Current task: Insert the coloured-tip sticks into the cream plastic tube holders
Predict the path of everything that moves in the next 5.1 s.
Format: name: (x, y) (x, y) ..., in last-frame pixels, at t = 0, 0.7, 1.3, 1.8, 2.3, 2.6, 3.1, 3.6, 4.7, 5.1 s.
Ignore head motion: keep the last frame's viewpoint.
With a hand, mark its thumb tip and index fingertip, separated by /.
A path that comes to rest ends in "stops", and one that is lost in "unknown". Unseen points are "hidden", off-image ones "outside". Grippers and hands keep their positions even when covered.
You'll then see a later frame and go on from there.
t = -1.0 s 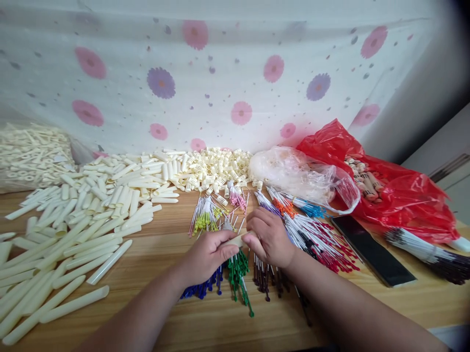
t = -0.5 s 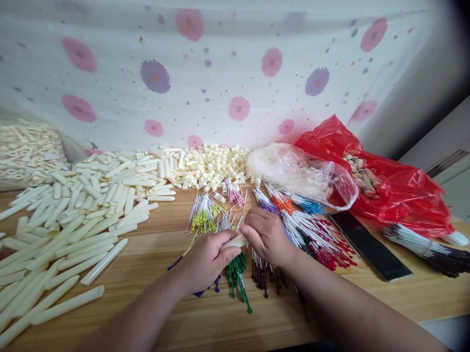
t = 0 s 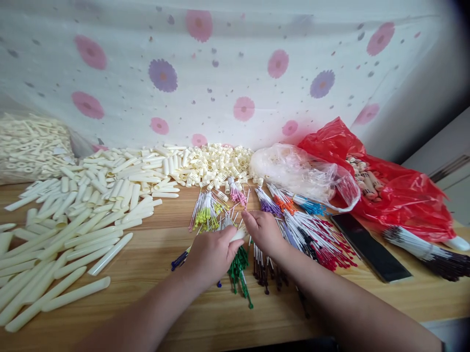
cream plastic tube holder: (236, 236) (237, 232) (240, 232) (193, 198) (155, 185) (155, 186) (161, 189) (149, 191) (199, 209) (202, 212)
left hand: (238, 240)/(230, 246) (238, 237)/(231, 245) (240, 238)/(232, 244) (195, 201)/(203, 206) (159, 186)/(167, 186) (162, 186)/(167, 190) (175, 194)/(171, 196) (165, 192)/(164, 194) (215, 212)/(212, 212) (219, 213)/(214, 215)
right hand: (242, 211)/(252, 231) (241, 211)/(253, 229) (246, 211)/(254, 230) (252, 184)/(248, 192) (195, 211)/(193, 214) (191, 212)/(193, 215) (193, 204)/(190, 205) (184, 212)/(186, 212) (217, 231)/(214, 221) (220, 230)/(212, 227)

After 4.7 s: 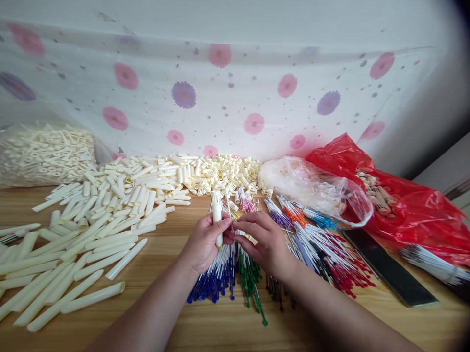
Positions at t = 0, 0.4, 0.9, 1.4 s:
cream plastic tube holder: (217, 217) (220, 220) (221, 222) (233, 233)
thin white stick with coloured tip: (230, 212) (234, 212) (236, 214) (289, 222)
left hand: (233, 220)/(229, 220) (237, 222)/(230, 223) (237, 223)/(233, 221) (244, 236)/(241, 238)
right hand: (235, 239)/(232, 229) (237, 238)/(229, 235) (240, 239)/(233, 235) (333, 231)/(328, 223)

